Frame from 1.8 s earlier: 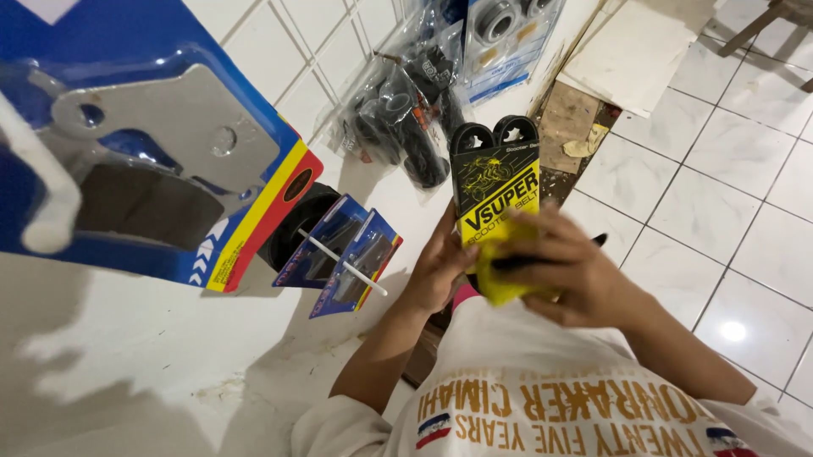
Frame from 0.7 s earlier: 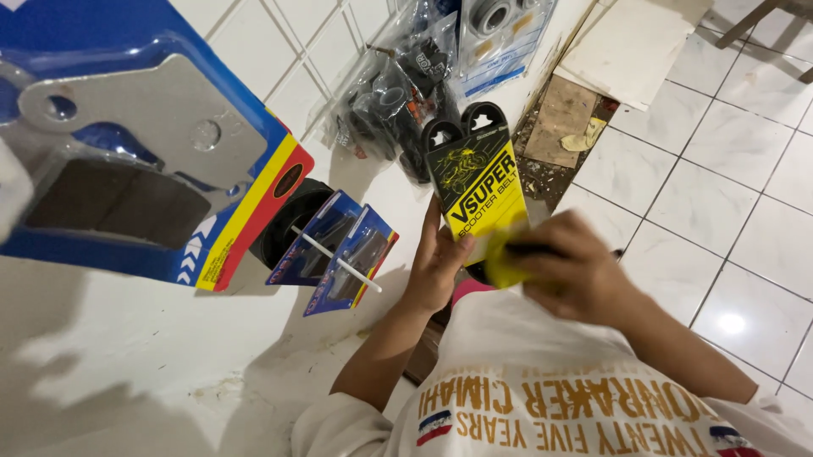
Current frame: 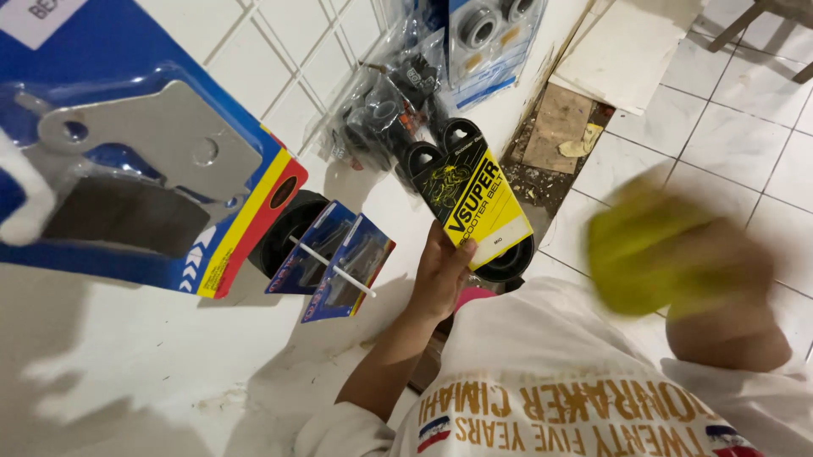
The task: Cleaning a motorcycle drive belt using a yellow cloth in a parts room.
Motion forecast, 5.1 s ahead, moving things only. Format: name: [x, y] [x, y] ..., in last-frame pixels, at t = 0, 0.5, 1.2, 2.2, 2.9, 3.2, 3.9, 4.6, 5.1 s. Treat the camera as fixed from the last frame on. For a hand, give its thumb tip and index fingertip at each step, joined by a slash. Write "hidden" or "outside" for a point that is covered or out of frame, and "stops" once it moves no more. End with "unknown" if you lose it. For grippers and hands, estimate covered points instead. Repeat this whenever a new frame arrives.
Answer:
black drive belt in yellow and black packaging: [473, 203] [474, 200] [479, 203] [480, 214] [464, 211] [460, 209] [457, 207] [470, 212] [479, 215]
yellow cloth with black trim: [650, 254] [424, 426] [726, 151] [550, 212] [481, 289] [520, 237] [477, 273] [507, 245] [479, 272]
left hand: [472, 242]/[466, 209] [471, 237]/[466, 214] [475, 243]/[471, 213] [457, 241]/[465, 201] [452, 244]/[445, 208] [448, 242]/[445, 203] [439, 234]/[439, 202] [454, 243]/[454, 200] [450, 242]/[462, 209]
right hand: [535, 377]/[498, 371] [453, 398]/[413, 401] [661, 182]/[685, 149] [548, 239]/[544, 213] [503, 297]/[495, 280] [525, 265]/[516, 237] [499, 292]/[488, 274] [519, 262]/[516, 243] [502, 277]/[495, 267]

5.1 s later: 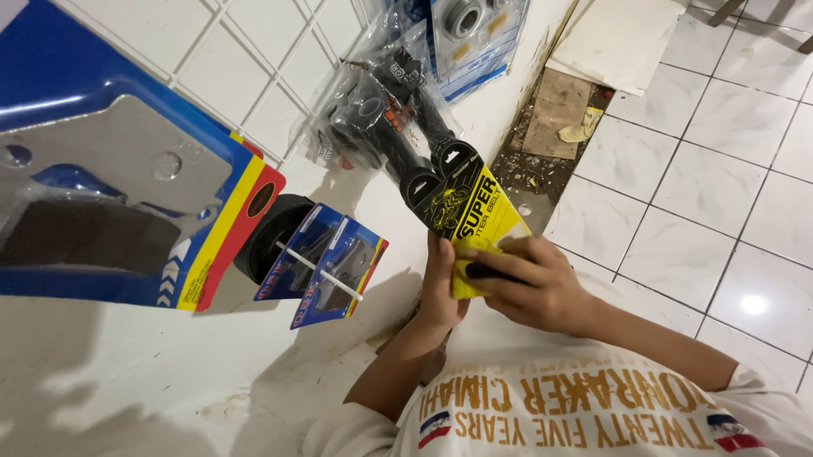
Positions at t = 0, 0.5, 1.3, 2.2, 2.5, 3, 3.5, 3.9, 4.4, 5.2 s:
black drive belt in yellow and black packaging: [469, 213] [478, 213] [489, 214] [505, 203] [503, 231] [507, 202] [506, 228] [498, 223] [497, 244] [463, 236]
yellow cloth with black trim: [470, 270] [469, 260] [455, 256] [463, 233] [475, 214] [464, 237] [477, 220] [482, 224] [537, 199] [465, 305]
left hand: [440, 243]/[452, 208] [436, 240]/[471, 216] [456, 243]/[477, 223] [458, 243]/[476, 219] [472, 251]/[475, 220] [477, 256]/[478, 227] [477, 250]/[483, 223] [473, 249]/[478, 223] [449, 238]/[485, 217] [434, 219]/[472, 214]
right hand: [493, 274]/[485, 264] [490, 276]/[480, 260] [472, 269]/[464, 253] [477, 253]/[462, 232] [488, 235]/[477, 212] [478, 255]/[469, 233] [493, 245]/[483, 228] [504, 242]/[493, 224] [544, 209]/[540, 177] [496, 323]/[473, 299]

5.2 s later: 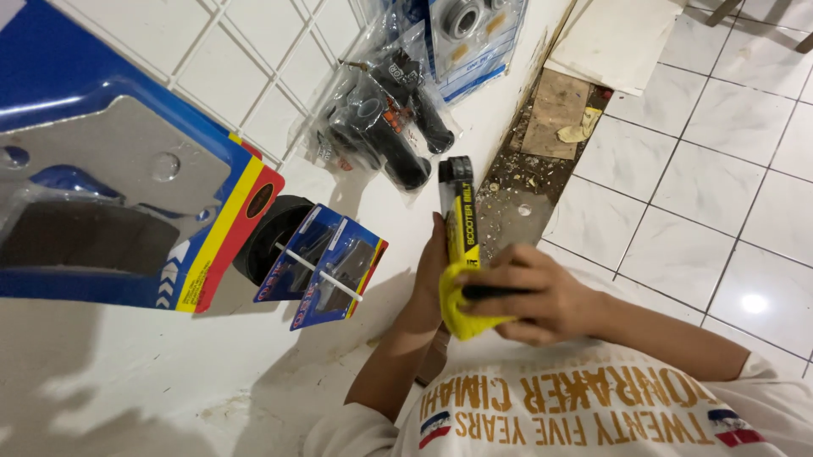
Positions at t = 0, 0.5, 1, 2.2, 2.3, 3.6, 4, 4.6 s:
black drive belt in yellow and black packaging: [464, 235] [464, 236] [490, 272] [486, 270] [485, 273] [499, 282] [493, 278] [481, 245]
yellow cloth with black trim: [465, 302] [462, 304] [542, 219] [536, 223] [530, 227] [568, 233] [550, 234] [477, 279]
left hand: [434, 217]/[472, 212] [431, 216]/[474, 204] [461, 232]/[490, 249] [462, 229]/[489, 251] [464, 228]/[492, 251] [477, 241]/[497, 254] [472, 236]/[495, 256] [453, 220]/[486, 235]
right hand: [497, 320]/[473, 297] [496, 323]/[467, 300] [558, 225]/[540, 196] [561, 241]/[539, 209] [553, 250]/[533, 219] [572, 216]/[546, 215] [567, 244]/[548, 210] [494, 306]/[480, 285]

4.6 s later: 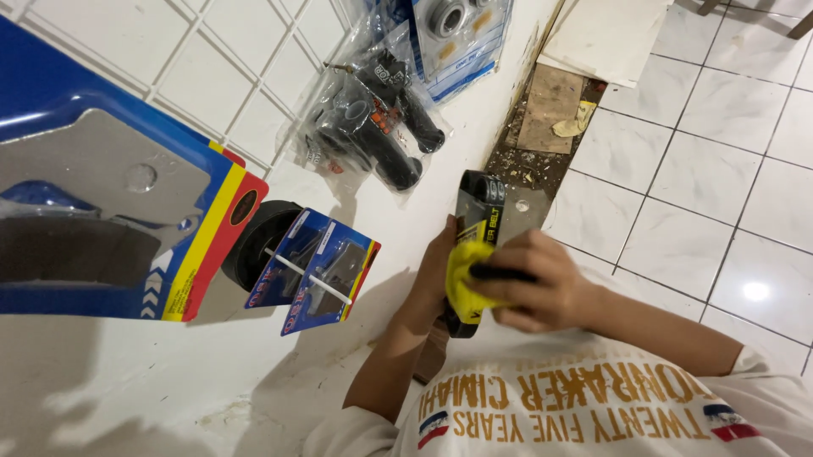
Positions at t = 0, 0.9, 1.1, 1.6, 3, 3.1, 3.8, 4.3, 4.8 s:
black drive belt in yellow and black packaging: [476, 244] [496, 282] [495, 290] [502, 296] [494, 291] [494, 291] [487, 295] [497, 300] [500, 295]
yellow cloth with black trim: [470, 277] [561, 236] [558, 230] [554, 220] [548, 218] [547, 218] [545, 233] [553, 234] [545, 232]
left hand: [447, 219]/[482, 233] [473, 243]/[496, 251] [476, 247]/[498, 263] [485, 254]/[506, 264] [477, 246]/[499, 271] [476, 247]/[498, 272] [480, 249]/[497, 277] [485, 252]/[502, 276] [486, 253]/[504, 274]
right hand: [489, 304]/[473, 283] [566, 225]/[542, 214] [562, 221]/[543, 207] [564, 208]/[544, 189] [564, 210]/[541, 189] [567, 216]/[542, 198] [561, 238]/[538, 215] [548, 203]/[515, 196] [536, 213]/[511, 212]

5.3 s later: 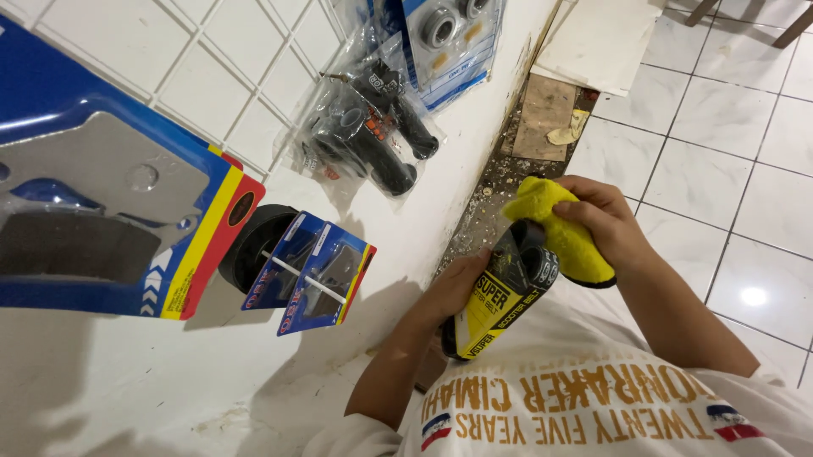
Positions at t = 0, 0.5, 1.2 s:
black drive belt in yellow and black packaging: [500, 292] [494, 286] [492, 274]
left hand: [485, 252]/[500, 283] [485, 247]/[505, 274] [476, 236]/[496, 268]
right hand: [561, 208]/[544, 195] [573, 231]/[552, 213] [567, 244]/[547, 214]

